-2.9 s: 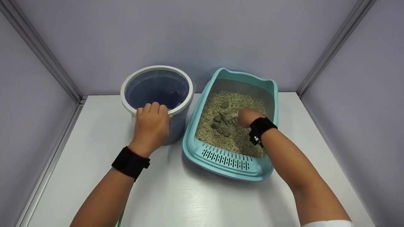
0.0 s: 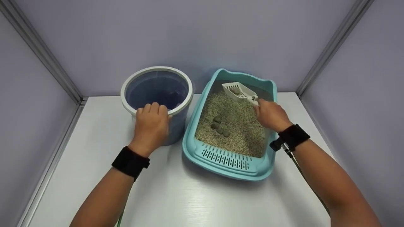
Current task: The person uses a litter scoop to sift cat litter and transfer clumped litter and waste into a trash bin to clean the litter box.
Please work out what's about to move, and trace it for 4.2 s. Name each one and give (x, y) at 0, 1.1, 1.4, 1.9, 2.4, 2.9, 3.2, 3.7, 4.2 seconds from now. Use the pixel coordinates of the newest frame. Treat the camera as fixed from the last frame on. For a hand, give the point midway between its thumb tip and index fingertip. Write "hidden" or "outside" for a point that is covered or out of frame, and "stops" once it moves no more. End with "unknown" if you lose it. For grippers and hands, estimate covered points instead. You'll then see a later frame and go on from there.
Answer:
gray litter clump: (237, 92) (232, 99) (236, 94) (242, 85) (233, 97) (237, 95) (239, 94) (247, 91) (246, 88)

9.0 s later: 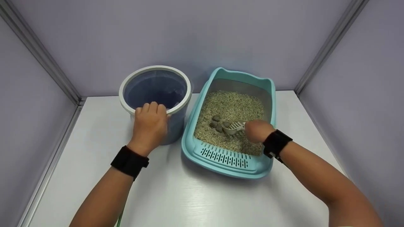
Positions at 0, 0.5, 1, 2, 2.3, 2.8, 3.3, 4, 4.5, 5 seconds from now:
white slotted litter scoop: (234, 127) (236, 123) (240, 112) (234, 104) (233, 105) (235, 106) (236, 105) (233, 104) (235, 98) hidden
gray litter clump: (227, 124) (227, 121) (229, 110) (226, 109) (225, 110) (232, 106) (238, 101) (231, 103) (226, 104) hidden
right hand: (251, 134) (250, 131) (255, 126) (254, 119) (253, 120) (252, 122) (254, 121) (252, 119) (254, 112) unknown

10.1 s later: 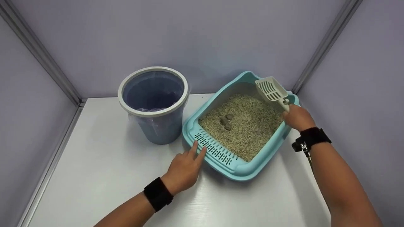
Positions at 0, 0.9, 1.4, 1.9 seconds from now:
white slotted litter scoop: (273, 91) (269, 93) (266, 96) (258, 95)
turquoise litter box: (241, 125) (245, 126) (249, 127) (250, 126)
left hand: (203, 154) (209, 154) (211, 152) (227, 163)

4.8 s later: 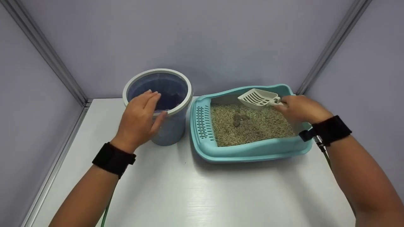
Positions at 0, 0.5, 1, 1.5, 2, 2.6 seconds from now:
white slotted litter scoop: (259, 99) (261, 118) (254, 124) (249, 118) (249, 112) (250, 104)
left hand: (164, 103) (161, 116) stops
right hand: (276, 109) (279, 117) (270, 121) (264, 120) unknown

